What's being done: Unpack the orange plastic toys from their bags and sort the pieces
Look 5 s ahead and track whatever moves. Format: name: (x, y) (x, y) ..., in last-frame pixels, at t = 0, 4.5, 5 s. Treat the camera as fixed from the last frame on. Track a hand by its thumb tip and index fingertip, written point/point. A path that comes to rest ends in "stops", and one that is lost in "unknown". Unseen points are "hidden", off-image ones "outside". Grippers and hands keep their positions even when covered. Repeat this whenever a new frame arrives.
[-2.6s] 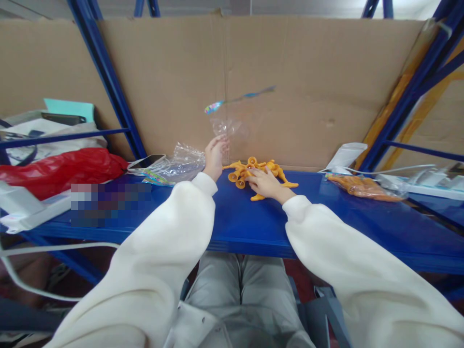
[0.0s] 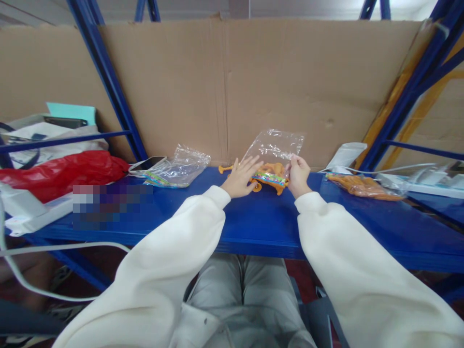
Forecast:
clear plastic bag with colorful header: (273, 158) (180, 166) (180, 166)
clear plastic bag with colorful header: (364, 188) (364, 188) (355, 179)
left hand: (251, 181)/(263, 162) (231, 167)/(230, 163) (233, 168)/(230, 163)
right hand: (292, 150)/(288, 158) (346, 182)/(364, 177) (373, 172)/(371, 163)

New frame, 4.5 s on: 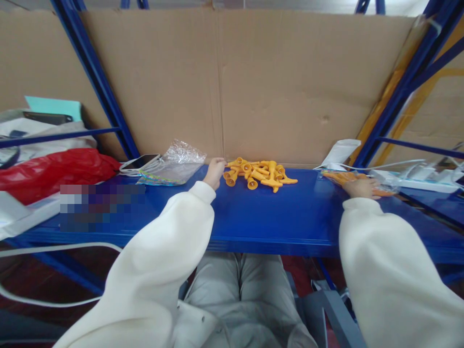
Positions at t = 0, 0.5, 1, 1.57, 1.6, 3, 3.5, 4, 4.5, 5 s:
clear plastic bag with colorful header: (357, 183) (350, 175) (330, 169) (280, 160) (279, 160) (261, 162) (271, 154) (269, 151) (271, 145) (265, 124)
left hand: (227, 164)/(226, 160) (229, 165)/(226, 160) (233, 166)/(231, 162) (262, 179)/(265, 174) (263, 180)/(266, 176) (252, 160)/(253, 163) (264, 148)/(264, 133) (264, 143)/(267, 133) (256, 144)/(262, 130) (248, 116)/(249, 106)
right hand: (341, 178)/(358, 173) (367, 167)/(365, 159) (372, 129)/(355, 131) (301, 115)/(299, 114) (299, 116)/(297, 114) (274, 160)/(277, 152) (287, 141)/(287, 131) (288, 131)/(283, 128) (281, 128)/(284, 117) (268, 174)/(267, 165)

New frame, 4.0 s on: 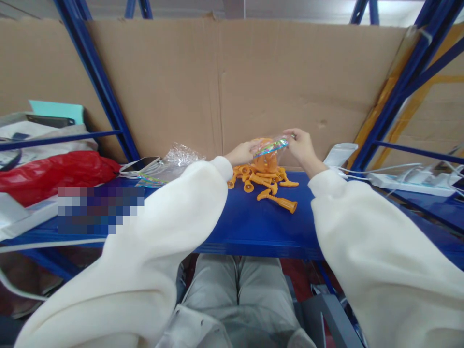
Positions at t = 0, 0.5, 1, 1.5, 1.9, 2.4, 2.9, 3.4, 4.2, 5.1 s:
clear plastic bag with colorful header: (269, 155) (270, 149) (265, 129) (265, 100) (245, 149) (252, 168) (253, 158) (250, 165) (249, 168) (256, 166)
left hand: (264, 147)/(267, 137) (256, 147)/(262, 134) (248, 121)/(250, 111) (234, 95)/(238, 95) (229, 141)/(230, 143) (244, 177)/(241, 154) (242, 179)/(232, 148) (237, 163)/(236, 169) (225, 162)/(225, 169) (231, 161)/(230, 171)
right hand: (287, 135)/(282, 133) (281, 132)/(283, 122) (268, 177)/(267, 168) (268, 174)/(262, 169) (278, 169)/(276, 165) (270, 158)/(269, 168) (270, 165)/(274, 159) (268, 161)/(268, 164) (270, 157)/(272, 163) (282, 150)/(284, 157)

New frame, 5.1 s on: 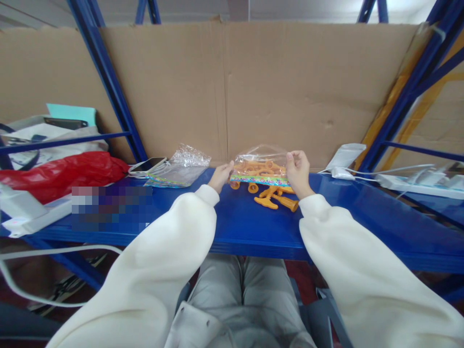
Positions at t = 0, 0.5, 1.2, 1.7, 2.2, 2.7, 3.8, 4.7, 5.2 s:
clear plastic bag with colorful header: (260, 166) (267, 166) (265, 167) (264, 168) (261, 172) (262, 173) (253, 181) (259, 181) (259, 186)
left hand: (235, 161)/(234, 171) (247, 169)/(239, 175) (244, 170)/(237, 173) (243, 167)/(237, 172) (240, 163)/(237, 169) (248, 173)/(248, 173) (242, 172)/(239, 176) (243, 163)/(239, 171) (240, 166)/(235, 169)
right hand: (286, 151)/(288, 158) (292, 150)/(293, 156) (290, 151)/(293, 158) (288, 151)/(292, 158) (282, 155)/(286, 161) (277, 158)/(283, 166) (268, 169)/(273, 172) (273, 162)/(279, 172) (271, 164)/(280, 174)

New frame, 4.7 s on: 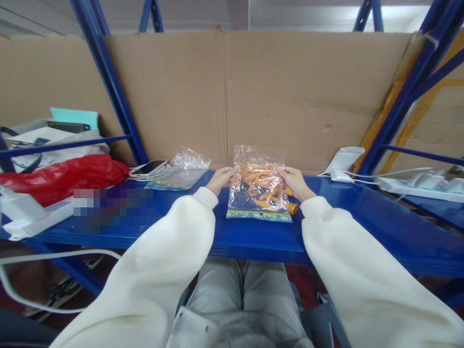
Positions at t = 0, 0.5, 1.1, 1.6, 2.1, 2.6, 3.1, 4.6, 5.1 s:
clear plastic bag with colorful header: (259, 184) (259, 189) (261, 187) (259, 184) (263, 174) (263, 174) (260, 179) (186, 145) hidden
left hand: (243, 166)/(239, 174) (240, 169)/(235, 172) (239, 173)/(231, 170) (239, 169)/(229, 162) (250, 192)/(243, 193) (250, 189)/(243, 191) (242, 177)/(239, 174) (176, 171)/(191, 160) unknown
right hand: (272, 165)/(279, 175) (270, 167)/(280, 177) (273, 165)/(280, 174) (274, 163)/(282, 174) (282, 161)/(289, 171) (282, 158)/(290, 170) (275, 169)/(280, 172) (282, 164)/(283, 164) (280, 165)/(282, 165)

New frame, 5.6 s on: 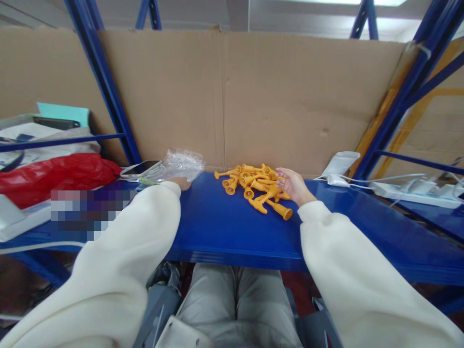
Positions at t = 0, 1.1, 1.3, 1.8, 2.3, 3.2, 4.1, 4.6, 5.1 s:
orange plastic toy horn: hidden hidden hidden hidden (252, 169) (245, 175) (240, 175) (237, 174) (234, 174)
right hand: (276, 170)/(278, 169) (258, 190)/(255, 189) (258, 187)/(257, 189) (258, 177)/(254, 179) (260, 180)/(255, 172) (268, 168)/(267, 175) (263, 180)/(257, 173) (259, 181)/(261, 176) (271, 183)/(268, 176)

